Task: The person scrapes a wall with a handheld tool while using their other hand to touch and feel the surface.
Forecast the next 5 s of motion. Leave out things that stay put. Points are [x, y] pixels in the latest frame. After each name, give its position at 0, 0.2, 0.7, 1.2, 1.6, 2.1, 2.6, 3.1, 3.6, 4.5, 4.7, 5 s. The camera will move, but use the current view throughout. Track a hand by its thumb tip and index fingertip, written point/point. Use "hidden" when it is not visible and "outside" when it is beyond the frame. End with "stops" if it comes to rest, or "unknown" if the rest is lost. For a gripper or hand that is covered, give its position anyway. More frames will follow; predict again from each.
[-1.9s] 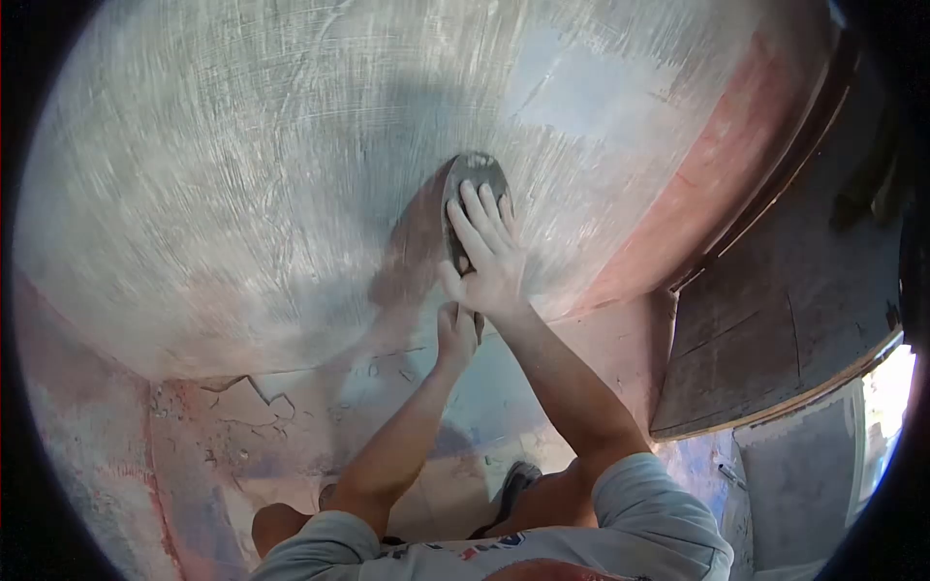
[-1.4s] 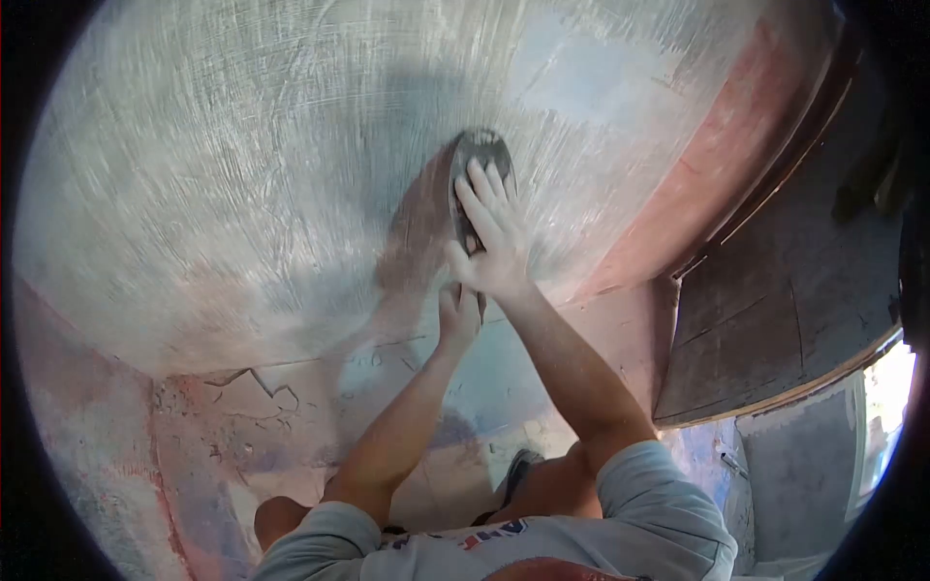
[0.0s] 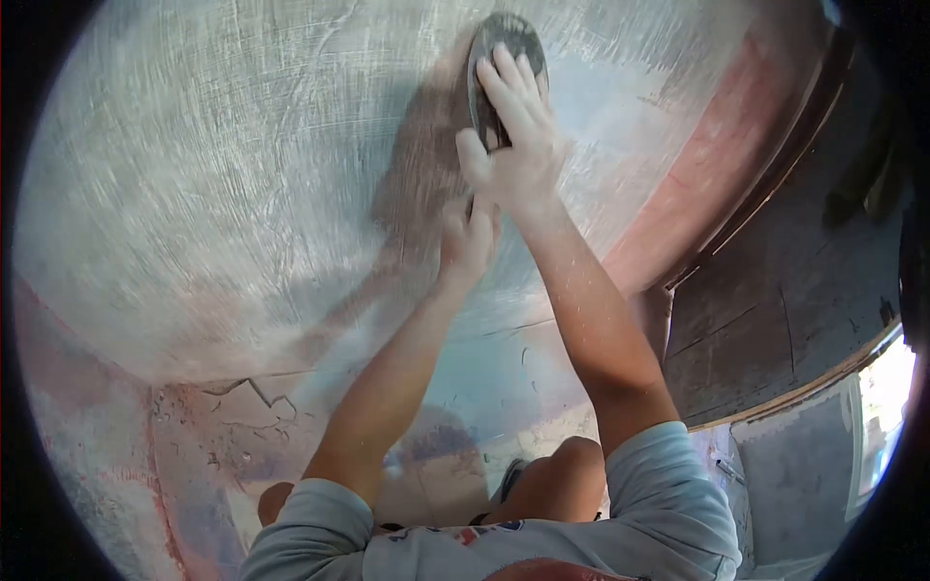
dark oval hand trowel: [501, 99] [484, 164] [500, 120] [507, 106] [496, 152] [482, 200] [476, 222] [474, 227] [497, 176] [513, 120] [506, 157] [500, 169]
left hand: [480, 182]/[489, 227] [471, 232]/[482, 267] [487, 198]/[493, 237] [497, 184]/[501, 228] [482, 221]/[491, 264] [476, 261]/[483, 299] [468, 277]/[477, 314] [468, 284]/[476, 315] [487, 247]/[495, 285] [498, 193]/[504, 237] [490, 228]/[500, 268] [488, 238]/[494, 280]
right hand: [473, 131]/[483, 65] [458, 197]/[467, 140] [476, 152]/[484, 85] [485, 132]/[493, 72] [467, 182]/[481, 125] [462, 224]/[470, 173] [450, 249]/[456, 202] [454, 254]/[456, 202] [468, 205]/[479, 147] [487, 139]/[499, 73] [480, 182]/[489, 115] [470, 191]/[482, 125]

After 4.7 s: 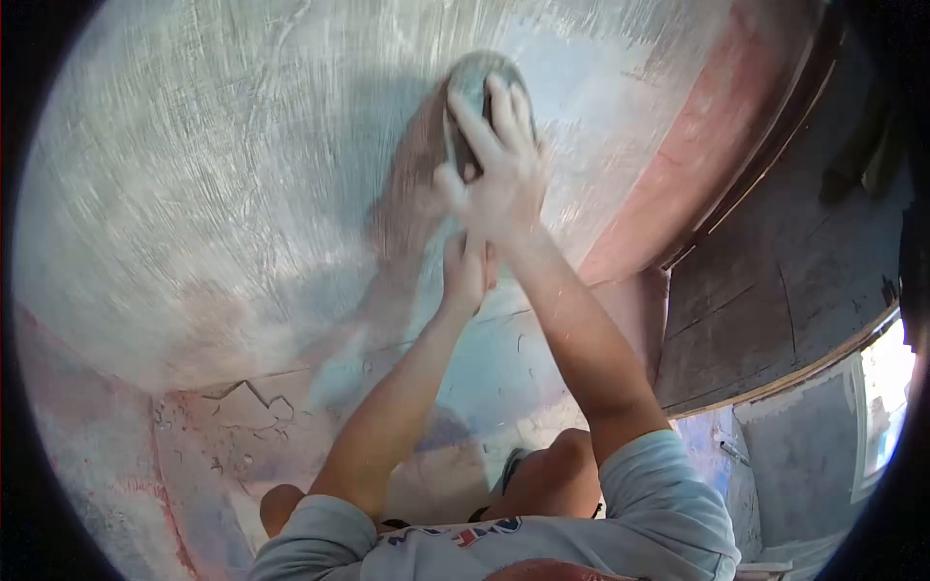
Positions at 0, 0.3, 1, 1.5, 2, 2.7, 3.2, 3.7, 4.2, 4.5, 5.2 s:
dark oval hand trowel: [482, 139] [477, 153] [501, 94] [499, 112] [485, 157] [506, 83] [504, 119] [496, 169] [488, 211] [523, 92] [504, 179]
left hand: [471, 214]/[484, 255] [470, 225]/[478, 267] [489, 173]/[493, 221] [487, 185]/[497, 233] [478, 230]/[486, 272] [490, 164]/[493, 216] [493, 193]/[499, 238] [493, 239]/[498, 279] [484, 267]/[490, 306] [512, 175]/[516, 223] [502, 249]/[508, 292]
right hand: [454, 167]/[459, 97] [445, 178]/[452, 108] [468, 115]/[479, 45] [465, 128]/[478, 59] [457, 181]/[463, 117] [471, 100]/[483, 31] [483, 140]/[484, 73] [479, 193]/[480, 132] [466, 234]/[467, 178] [496, 115]/[500, 49] [487, 207]/[486, 149]

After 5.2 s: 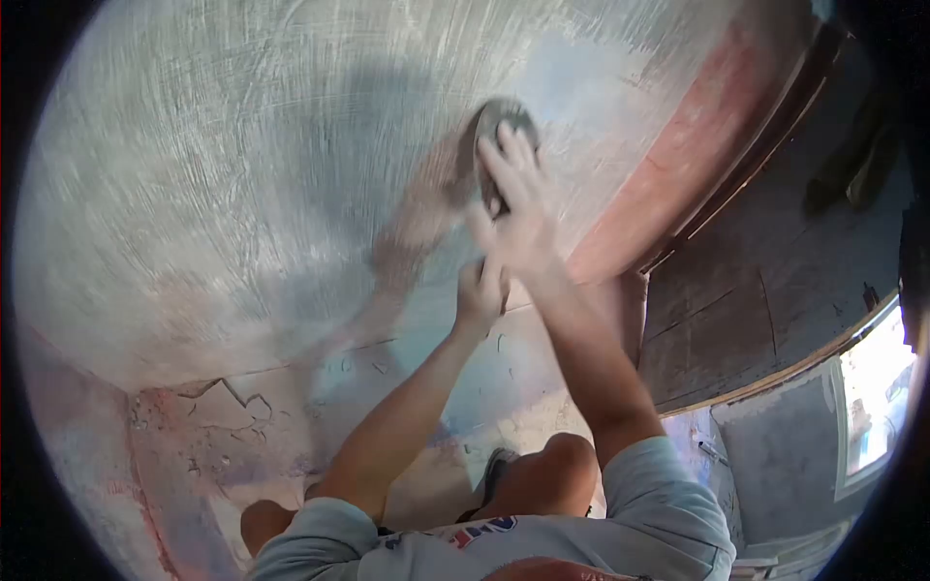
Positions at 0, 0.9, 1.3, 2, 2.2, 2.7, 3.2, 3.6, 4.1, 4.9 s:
dark oval hand trowel: [500, 176] [516, 110] [488, 185] [507, 114] [507, 124] [504, 111] [481, 107] [483, 191] [494, 205] [542, 84]
left hand: [492, 247]/[497, 290] [502, 188]/[501, 236] [478, 246]/[484, 287] [490, 187]/[490, 236] [491, 195]/[493, 242] [480, 186]/[485, 225] [453, 185]/[459, 230] [473, 254]/[476, 294] [486, 260]/[487, 299] [526, 159]/[517, 208]
right hand: [483, 203]/[486, 144] [489, 130]/[500, 64] [465, 206]/[473, 149] [477, 136]/[494, 69] [476, 143]/[492, 79] [468, 134]/[490, 66] [442, 139]/[465, 67] [454, 202]/[467, 156] [478, 219]/[476, 165] [525, 103]/[528, 43]

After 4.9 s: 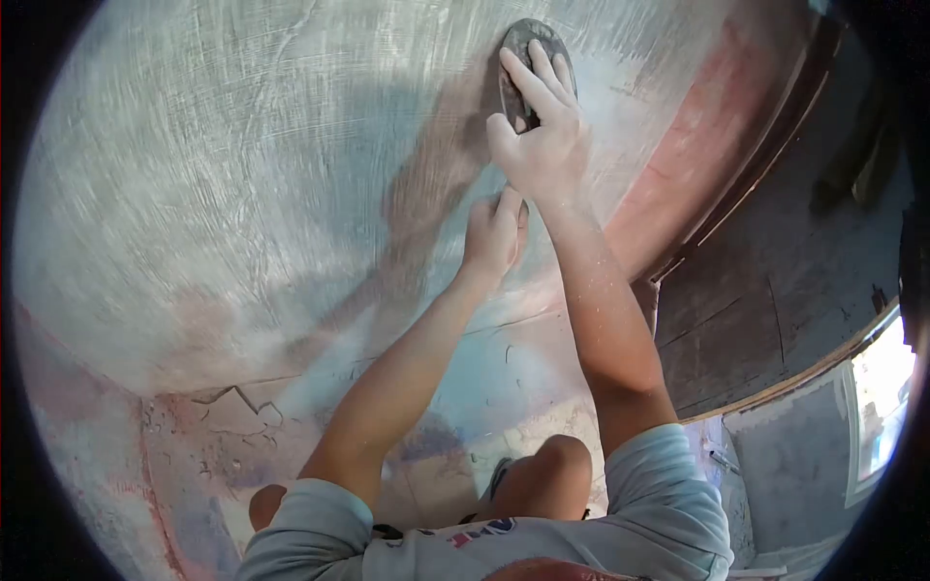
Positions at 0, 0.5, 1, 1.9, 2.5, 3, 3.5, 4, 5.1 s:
dark oval hand trowel: [527, 102] [510, 138] [483, 204] [488, 255] [493, 235] [472, 207] [487, 208] [504, 133] [512, 120]
left hand: [517, 176]/[510, 224] [491, 209]/[499, 252] [476, 265]/[481, 304] [485, 302]/[493, 336] [483, 293]/[488, 271] [456, 281]/[461, 267] [481, 273]/[498, 291] [486, 211]/[504, 233] [467, 200]/[491, 214]
right hand: [510, 122]/[509, 62] [486, 154]/[489, 96] [473, 223]/[470, 168] [462, 271]/[467, 227] [486, 259]/[504, 227] [484, 236]/[508, 192] [447, 233]/[476, 173] [483, 155]/[506, 84] [499, 123]/[526, 66]

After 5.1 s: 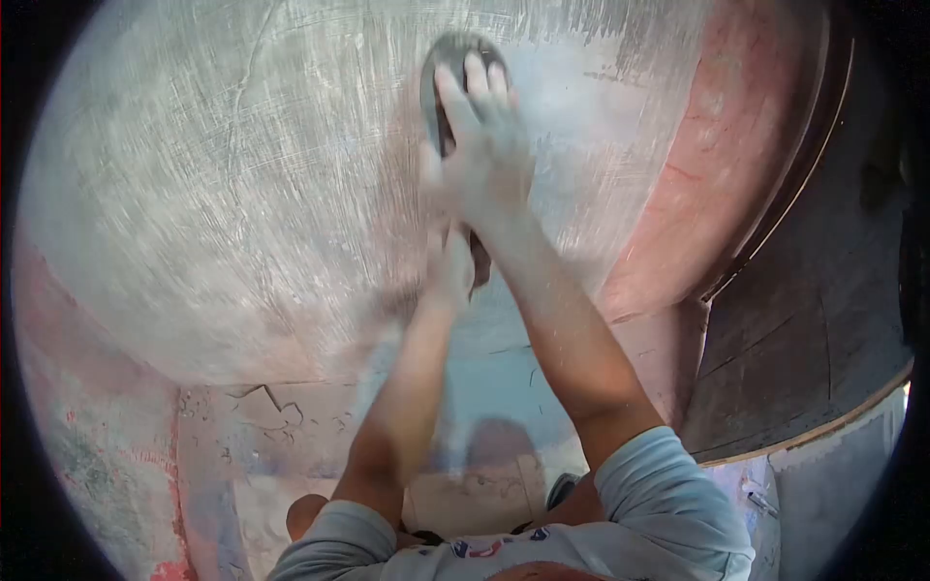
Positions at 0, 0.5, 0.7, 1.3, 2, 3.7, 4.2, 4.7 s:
dark oval hand trowel: [466, 128] [466, 165] [465, 144] [473, 151] [475, 231] [484, 237] [479, 234] [481, 173]
left hand: [446, 215]/[470, 229] [462, 238]/[480, 248] [460, 220]/[480, 233] [470, 225]/[486, 248] [470, 278]/[491, 291] [462, 283]/[478, 266] [460, 276]/[484, 284] [460, 239]/[488, 247]
right hand: [436, 133]/[444, 69] [437, 172]/[440, 110] [432, 157]/[439, 91] [409, 169]/[448, 98] [422, 251]/[456, 188] [439, 244]/[466, 184] [431, 238]/[459, 177] [435, 187]/[467, 121]

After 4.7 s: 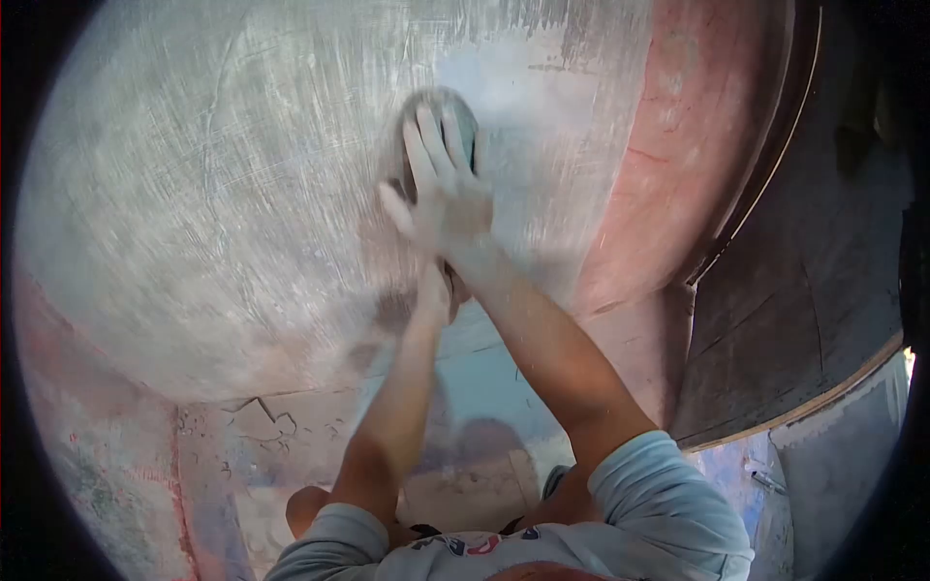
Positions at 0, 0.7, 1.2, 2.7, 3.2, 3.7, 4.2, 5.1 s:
dark oval hand trowel: [439, 173] [452, 236] [457, 221] [450, 118] [450, 126] [454, 161] [469, 206] [470, 181]
left hand: [427, 239]/[456, 244] [442, 279]/[466, 300] [455, 267]/[475, 292] [457, 195]/[472, 224] [452, 200]/[469, 231] [448, 234]/[472, 255] [469, 261]/[489, 282] [476, 243]/[493, 271]
right hand: [391, 189]/[414, 124] [420, 244]/[430, 182] [426, 230]/[435, 170] [416, 137]/[418, 73] [414, 146]/[414, 82] [416, 183]/[420, 120] [442, 221]/[436, 163] [443, 191]/[435, 133]

